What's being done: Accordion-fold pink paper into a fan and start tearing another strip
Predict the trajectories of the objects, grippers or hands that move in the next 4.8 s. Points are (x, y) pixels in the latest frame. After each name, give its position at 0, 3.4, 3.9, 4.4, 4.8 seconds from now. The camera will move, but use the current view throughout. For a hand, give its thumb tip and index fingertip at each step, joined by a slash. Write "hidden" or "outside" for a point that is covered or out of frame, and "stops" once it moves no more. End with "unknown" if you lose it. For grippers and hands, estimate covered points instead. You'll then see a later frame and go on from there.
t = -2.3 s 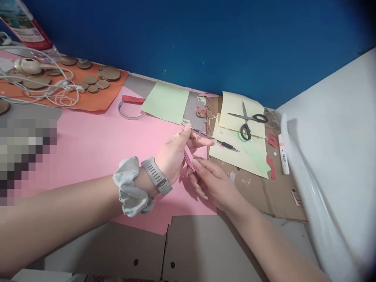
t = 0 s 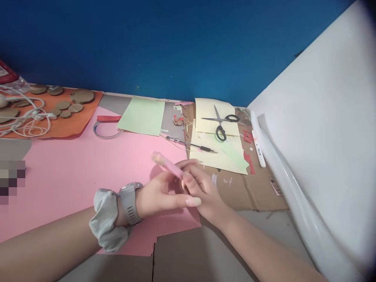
pink pleated paper fan: (169, 165) (219, 279) (211, 222) (174, 149) (172, 150)
left hand: (198, 194)/(201, 181) (210, 270)/(222, 279) (220, 240)/(217, 236) (175, 157)/(180, 189) (178, 158)/(184, 187)

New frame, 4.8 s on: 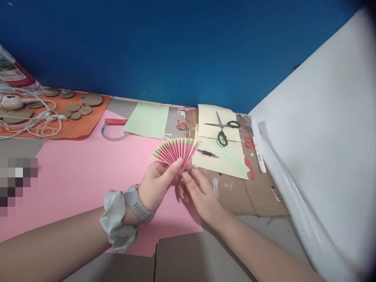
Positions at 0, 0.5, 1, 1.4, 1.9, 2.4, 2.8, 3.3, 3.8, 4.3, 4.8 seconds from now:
pink pleated paper fan: (176, 153) (180, 155) (181, 153) (186, 163) (186, 162) (185, 170) (187, 164) (190, 160) (195, 163) (196, 162) (192, 163)
left hand: (182, 160)/(187, 189) (186, 162)/(185, 182) (181, 160)/(187, 171) (187, 165)/(192, 166) (191, 169)/(190, 173) (191, 175)/(186, 177) (180, 157)/(177, 167) (190, 173)/(186, 166) (189, 173)/(186, 167) (187, 169)/(186, 165) (182, 162)/(183, 166)
right hand: (184, 172)/(182, 181) (181, 177)/(183, 188) (192, 170)/(188, 179) (196, 165)/(193, 167) (191, 169)/(188, 173) (194, 165)/(194, 168) (200, 161)/(200, 167) (203, 158)/(203, 164) (209, 155)/(208, 163) (210, 154)/(209, 163) (207, 156)/(205, 163)

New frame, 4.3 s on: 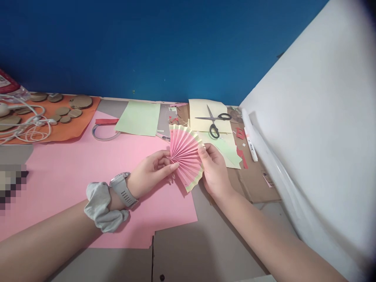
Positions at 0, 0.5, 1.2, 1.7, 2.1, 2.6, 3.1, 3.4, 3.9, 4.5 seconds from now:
pink pleated paper fan: (186, 156) (183, 158) (173, 158) (167, 154) (167, 153) (167, 159) (173, 166) (175, 165) (170, 161) (166, 157)
left hand: (178, 164)/(178, 160) (173, 157)/(174, 161) (167, 150)/(167, 156) (163, 147)/(164, 151) (163, 147)/(163, 150) (169, 153)/(165, 161) (165, 150)/(171, 151) (172, 156)/(170, 153) (164, 146)/(167, 150) (158, 142)/(165, 150)
right hand: (199, 147)/(199, 156) (197, 149)/(195, 156) (194, 156)/(189, 163) (185, 162)/(180, 156) (185, 161)/(180, 155) (185, 162)/(182, 159) (185, 159)/(185, 152) (190, 153)/(190, 145) (180, 155)/(176, 157) (180, 158)/(177, 161)

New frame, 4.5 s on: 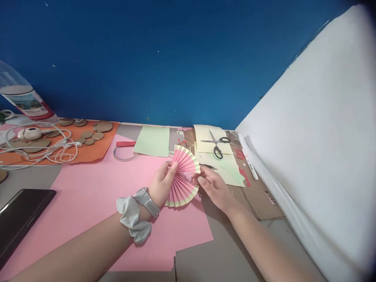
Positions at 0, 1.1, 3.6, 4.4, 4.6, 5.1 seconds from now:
pink pleated paper fan: (184, 176) (187, 179) (211, 139) (214, 145) stops
left hand: (177, 162)/(181, 169) (167, 161)/(194, 169) (200, 194)/(203, 198) stops
right hand: (197, 177)/(193, 179) (184, 224)/(179, 186) (224, 144)/(219, 135) unknown

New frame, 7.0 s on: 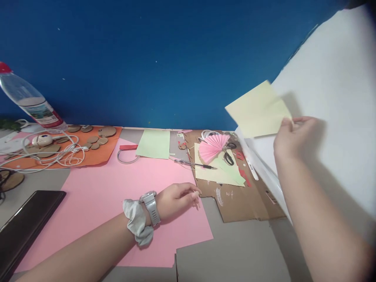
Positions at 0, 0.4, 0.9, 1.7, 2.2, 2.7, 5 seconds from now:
small pale yellow paper sheet: (259, 110) (253, 120) (244, 145) stops
pale yellow paper sheet with green scrap: (219, 168) (219, 168) (219, 168) (219, 168) (214, 162) (221, 158) (229, 168)
large pink paper sheet: (120, 207) (120, 207) (120, 207) (124, 217) (121, 209) (126, 213) (162, 204)
left hand: (198, 193)/(201, 196) (195, 187)/(199, 189) (216, 260)/(208, 210) (204, 258)/(201, 231) (215, 253)/(206, 206) (203, 263)/(203, 222) (119, 173)/(110, 183)
right hand: (285, 118)/(290, 116) (276, 143)/(284, 143) (239, 155)/(238, 167) (188, 226)/(178, 197) (229, 171)/(225, 171) (235, 168)/(233, 170) (213, 181)/(220, 195)

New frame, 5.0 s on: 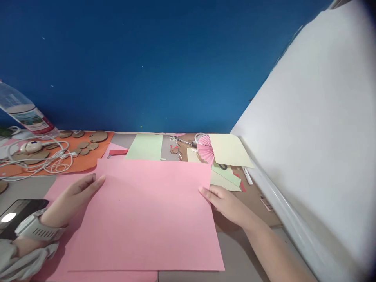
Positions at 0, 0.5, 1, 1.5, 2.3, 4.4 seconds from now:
pale yellow paper sheet with green scrap: (217, 174) (217, 174) (217, 174) (217, 174) (217, 174) (209, 167)
large pink paper sheet: (150, 211) (151, 200) (160, 228) (148, 218) (139, 240) (139, 240)
left hand: (105, 179)/(96, 189) (102, 177)/(103, 182) (118, 188)/(118, 184) (109, 180)/(106, 173) (119, 193)/(115, 183) (114, 183)/(110, 175)
right hand: (201, 187)/(209, 202) (204, 184)/(214, 195) (202, 183)/(211, 195) (198, 191)/(210, 201) (207, 189)/(201, 179) (211, 182)/(203, 177)

